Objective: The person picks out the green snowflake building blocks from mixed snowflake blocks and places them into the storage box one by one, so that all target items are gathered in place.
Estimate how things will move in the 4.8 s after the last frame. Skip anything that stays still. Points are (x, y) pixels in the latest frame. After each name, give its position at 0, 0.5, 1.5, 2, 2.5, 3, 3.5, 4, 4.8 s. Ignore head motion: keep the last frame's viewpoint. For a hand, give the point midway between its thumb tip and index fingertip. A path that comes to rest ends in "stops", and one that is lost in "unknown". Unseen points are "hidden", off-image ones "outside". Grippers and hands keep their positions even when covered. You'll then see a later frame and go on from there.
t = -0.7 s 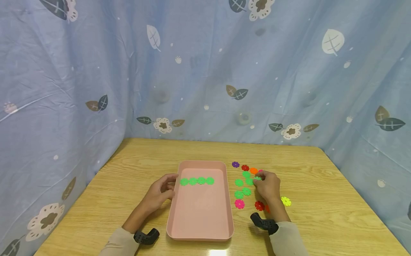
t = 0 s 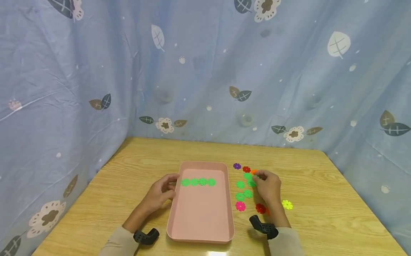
green snowflake block: (254, 178) (243, 173) (224, 174) (221, 183) stops
right hand: (256, 176) (246, 172) (227, 173) (221, 180) (222, 180) (220, 178) (220, 180) (228, 172) (249, 176)

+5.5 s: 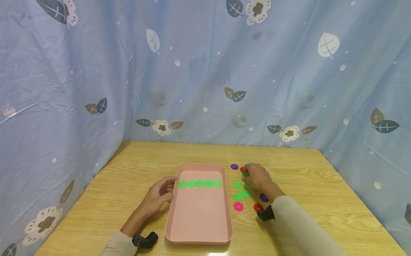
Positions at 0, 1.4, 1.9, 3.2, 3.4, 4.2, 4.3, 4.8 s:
green snowflake block: (245, 176) (221, 171) (207, 175) (187, 191) (182, 194) stops
right hand: (244, 178) (220, 171) (207, 176) (188, 191) (186, 191) (193, 183) (194, 180) (206, 175)

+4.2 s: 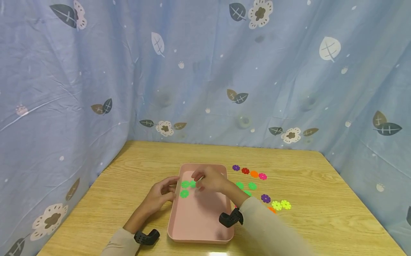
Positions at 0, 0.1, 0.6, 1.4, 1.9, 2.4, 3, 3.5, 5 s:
green snowflake block: (252, 186) (252, 186) (252, 186) (252, 186) (252, 186) (254, 185) (254, 181) (249, 177) (215, 175)
right hand: (195, 183) (197, 180) (208, 175) (241, 177) (251, 186) (251, 190) (252, 187) (246, 181) (213, 178)

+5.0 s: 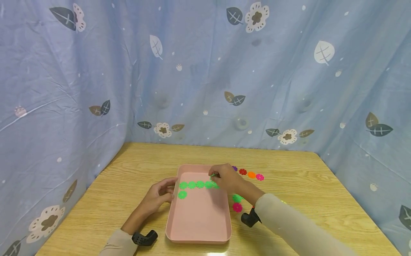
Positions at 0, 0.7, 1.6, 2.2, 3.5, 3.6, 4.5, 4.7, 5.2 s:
green snowflake block: (214, 176) (200, 189) (195, 193) stops
green snowflake block: (237, 186) (237, 186) (237, 186) (237, 186) (237, 186) (237, 186) (237, 186) (239, 183) (235, 176)
right hand: (211, 179) (200, 189) (198, 191) (197, 190) (238, 174) (240, 175) (238, 187) (239, 186) (236, 175)

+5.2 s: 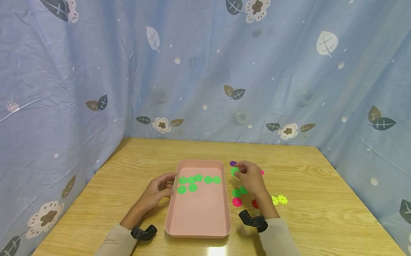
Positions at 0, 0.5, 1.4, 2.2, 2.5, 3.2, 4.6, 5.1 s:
green snowflake block: (234, 171) (221, 171) (206, 182) (201, 187) stops
right hand: (236, 171) (223, 170) (210, 184) (208, 189) (204, 184) (219, 175) (236, 196) (236, 196)

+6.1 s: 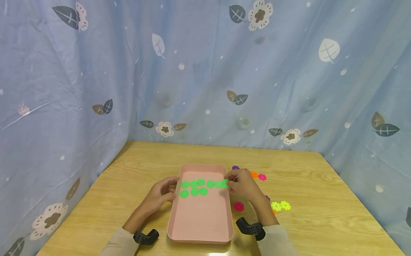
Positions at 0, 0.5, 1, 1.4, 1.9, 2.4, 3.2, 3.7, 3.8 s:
green snowflake block: (224, 183) (214, 189) (213, 190) stops
right hand: (227, 183) (217, 188) (218, 191) (219, 192) (215, 188) (221, 182) (240, 185) (249, 197) (249, 198)

